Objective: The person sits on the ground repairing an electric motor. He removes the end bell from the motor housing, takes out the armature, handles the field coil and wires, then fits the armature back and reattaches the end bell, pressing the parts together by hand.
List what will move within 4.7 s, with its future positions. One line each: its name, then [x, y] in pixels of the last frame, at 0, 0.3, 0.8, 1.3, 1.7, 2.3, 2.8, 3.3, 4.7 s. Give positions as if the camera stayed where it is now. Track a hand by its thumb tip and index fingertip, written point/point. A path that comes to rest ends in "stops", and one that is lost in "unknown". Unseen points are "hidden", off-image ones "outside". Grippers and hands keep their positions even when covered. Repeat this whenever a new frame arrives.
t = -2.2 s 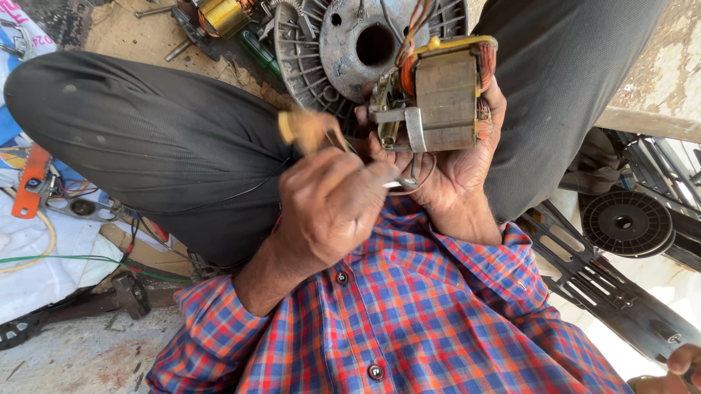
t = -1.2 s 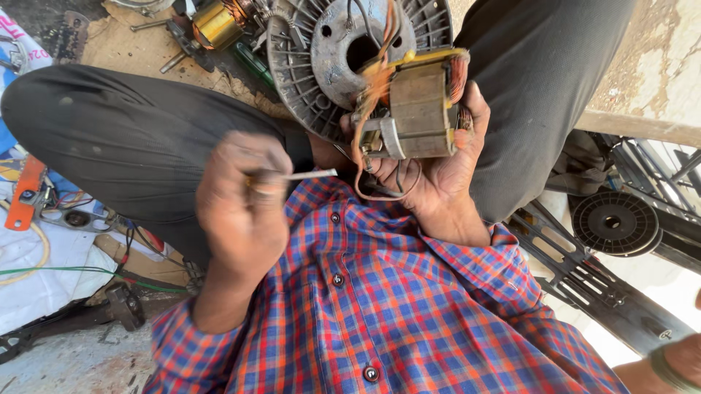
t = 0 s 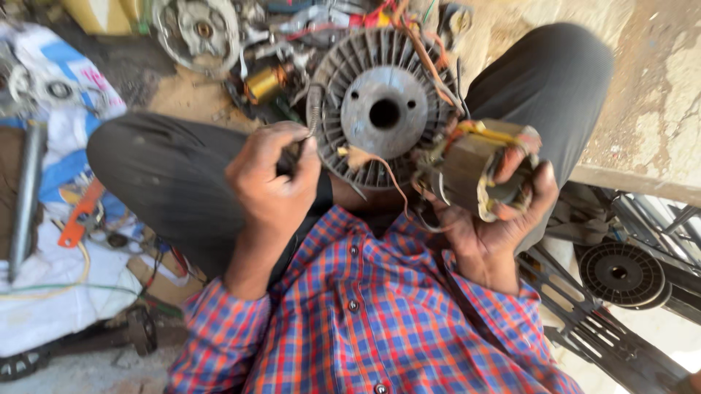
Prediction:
motor field coil (stator) with wires: [482, 170] [472, 195] [418, 214] [456, 192] [467, 140] [483, 129] [478, 128] [463, 121] [420, 188]
armature with white fan: hidden hidden hidden hidden [211, 293] [211, 293] [211, 293] [211, 293] [314, 262]
small yellow-handled screwdriver: hidden hidden [343, 53] [340, 80] [337, 103] stops
left hand: [307, 139]/[298, 134] [333, 127]/[328, 116] [355, 82]/[331, 42] [214, 176]/[162, 126] [65, 265]/[22, 258] [182, 236]/[174, 232] [158, 248]/[141, 248] [205, 216]/[208, 216] [290, 284]/[325, 226]
right hand: [552, 168]/[500, 160] [539, 187]/[489, 166] [468, 205]/[427, 162] [508, 167]/[478, 172] [513, 113]/[467, 107] [543, 113]/[500, 110] [532, 104]/[486, 102] [513, 99]/[473, 94] [452, 174]/[431, 140]

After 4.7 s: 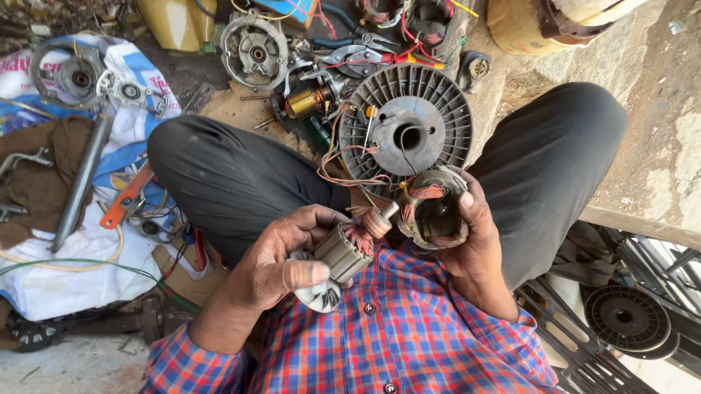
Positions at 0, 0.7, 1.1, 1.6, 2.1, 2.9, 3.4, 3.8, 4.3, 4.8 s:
motor field coil (stator) with wires: [435, 208] [424, 196] [424, 185] [424, 202] [421, 200] [358, 207] [394, 209] [408, 193] [425, 188] [426, 185]
armature with white fan: [340, 257] hidden hidden [415, 242] [400, 240] [321, 216] [360, 230] [413, 239] [390, 212] [399, 210]
left hand: [318, 272]/[349, 230] [424, 252]/[423, 229] [441, 234]/[448, 204] [415, 287]/[416, 200] [398, 266]/[414, 210] [340, 256]/[312, 181] [385, 268]/[367, 184] [417, 278]/[437, 204] [393, 245]/[368, 185] [403, 252]/[375, 180]
right hand: [466, 196]/[448, 167] [451, 201]/[440, 168] [413, 212]/[436, 170] [428, 217]/[447, 169] [426, 223]/[445, 167] [420, 217]/[421, 175] [436, 213]/[410, 175] [441, 215]/[404, 175] [414, 241]/[478, 154] [422, 226]/[466, 153]

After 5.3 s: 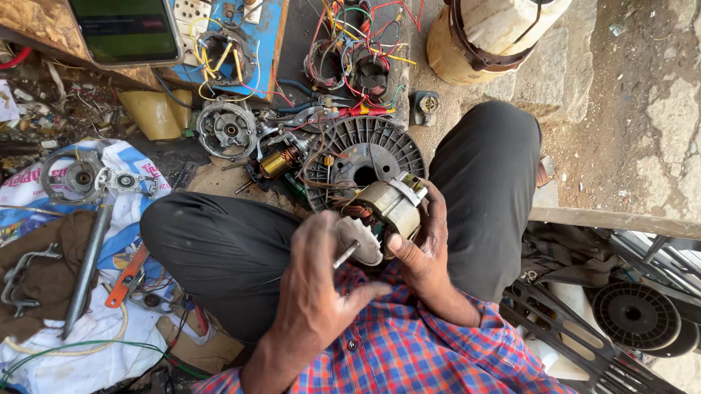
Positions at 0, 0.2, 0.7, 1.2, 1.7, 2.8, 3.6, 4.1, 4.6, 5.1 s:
motor field coil (stator) with wires: [386, 211] [389, 208] [394, 204] [386, 208] [376, 201] [370, 180] [418, 156] [418, 178] [423, 183] [430, 188]
armature with white fan: [359, 238] [367, 233] [382, 239] [401, 211] [388, 205] [385, 161] [454, 148] [458, 171] [455, 188] [467, 190]
smartphone: [126, 31] [126, 31] [126, 31] [126, 31] [126, 31] [126, 31] [40, 248] hidden hidden hidden
left hand: [379, 281]/[341, 219] [378, 264]/[371, 224] [379, 266]/[369, 218] [287, 239]/[261, 212] [395, 233]/[380, 187] [360, 203]/[294, 124] [72, 295]/[68, 267] unknown
right hand: [393, 242]/[415, 180] [395, 238]/[419, 178] [411, 234]/[415, 179] [436, 199]/[398, 189] [424, 191]/[386, 186] [414, 146]/[360, 153] [471, 125]/[421, 122] [471, 154]/[430, 157] [481, 163]/[440, 163] [495, 176]/[425, 162]

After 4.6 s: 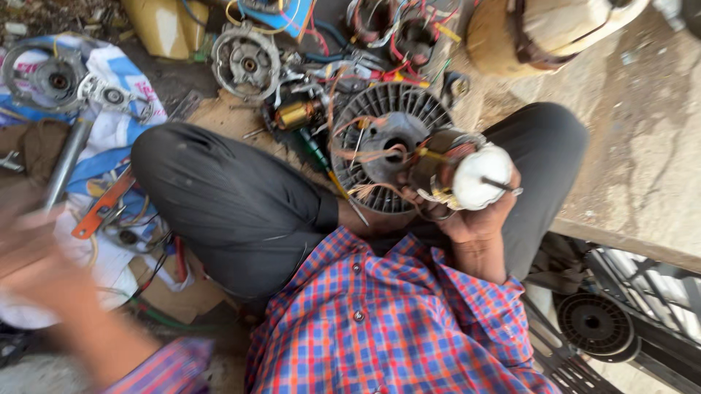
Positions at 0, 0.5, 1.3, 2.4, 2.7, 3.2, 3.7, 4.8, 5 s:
motor field coil (stator) with wires: [447, 167] [452, 174] [429, 157] [425, 151] [406, 154] [405, 156] [395, 169] [404, 162] [406, 161]
armature with white fan: [480, 178] [489, 183] [471, 161] [457, 146] [434, 151] [432, 155] [419, 163] [428, 171] [433, 168]
left hand: [127, 209]/[107, 193] [226, 105]/[218, 83] [276, 118]/[269, 110] [235, 129]/[232, 121] [236, 127]/[232, 119] [321, 142]/[294, 96] [409, 212]/[427, 116] [457, 218]/[471, 116] [378, 186]/[334, 93]
right hand: [511, 159]/[471, 150] [524, 175]/[451, 147] [500, 149]/[430, 133] [497, 141]/[426, 126] [478, 139]/[417, 126] [479, 142]/[413, 131] [466, 146]/[414, 139] [461, 147]/[424, 140] [471, 147]/[423, 137]

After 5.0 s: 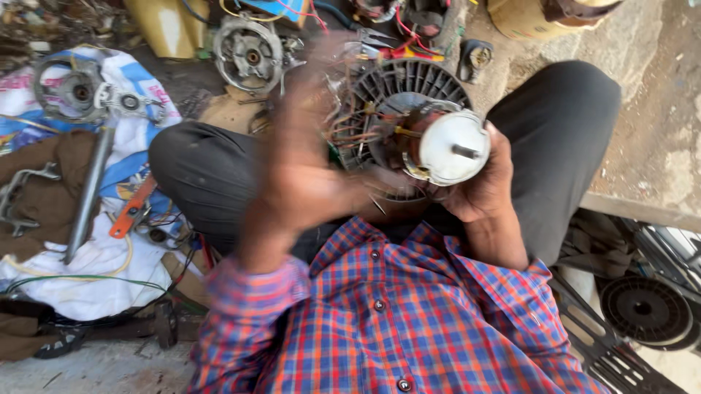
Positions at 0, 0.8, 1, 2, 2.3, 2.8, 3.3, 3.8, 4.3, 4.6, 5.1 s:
motor field coil (stator) with wires: [422, 142] [434, 131] [435, 131] [437, 132] [444, 135] [456, 143] [454, 146] [464, 150] [528, 175] [543, 191] [569, 194]
armature with white fan: [452, 148] [470, 129] [469, 129] [474, 127] [482, 134] [498, 149] [497, 153] [507, 158] [586, 169] [601, 191] [619, 191]
left hand: [383, 175]/[325, 77] [204, 120]/[186, 94] [241, 121]/[222, 94] [201, 111]/[190, 85] [279, 74]/[273, 60] [291, 80]/[285, 73] [290, 82]/[283, 76] [288, 80]/[280, 74] [282, 79]/[278, 76] stops
right hand: [493, 121]/[440, 114] [505, 112]/[434, 102] [505, 112]/[433, 104] [511, 112]/[433, 102] [518, 122]/[439, 109] [536, 126]/[445, 109] [535, 127]/[435, 117] [533, 135]/[453, 121] [532, 151]/[447, 142] [533, 161]/[449, 150] [538, 163]/[456, 153]

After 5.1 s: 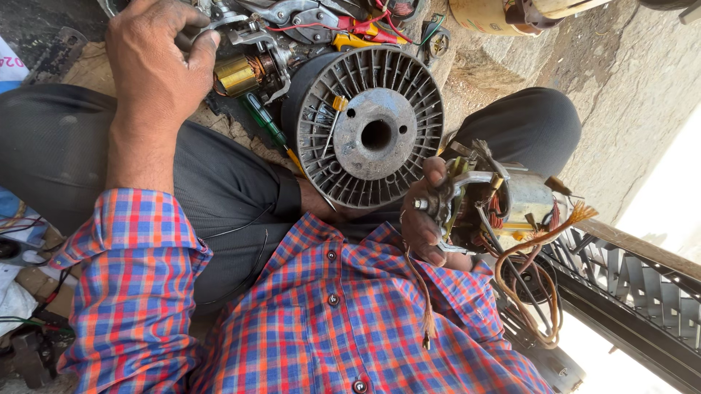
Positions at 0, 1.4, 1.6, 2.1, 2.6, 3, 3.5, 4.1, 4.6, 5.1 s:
motor field coil (stator) with wires: [517, 210] [496, 186] [492, 180] [465, 165] [440, 142] [416, 136] [410, 130] [411, 130] [417, 130] [415, 121]
armature with white fan: [559, 213] [536, 196] [533, 190] [504, 176] [485, 153] [459, 148] [454, 143] [455, 142] [459, 137] [458, 126]
gold armature with metal bracket: [240, 73] [240, 73] [240, 73] [240, 73] [240, 73] [240, 73] [240, 73] [240, 73] [256, 61] [171, 58]
left hand: [207, 35]/[202, 32] outside outside [237, 46]/[213, 1] [170, 14]/outside [189, 27]/[183, 8] [195, 27]/[191, 13] [207, 33]/[199, 18] [243, 64]/[254, 8] [208, 80]/outside
right hand: [491, 176]/[418, 158] [472, 152]/[408, 144] [467, 145]/[405, 138] [457, 137]/[401, 136] [481, 137]/[404, 118] [472, 135]/[386, 110] [468, 134]/[385, 104] [470, 134]/[381, 108] [474, 121]/[406, 101] [472, 111]/[394, 93]

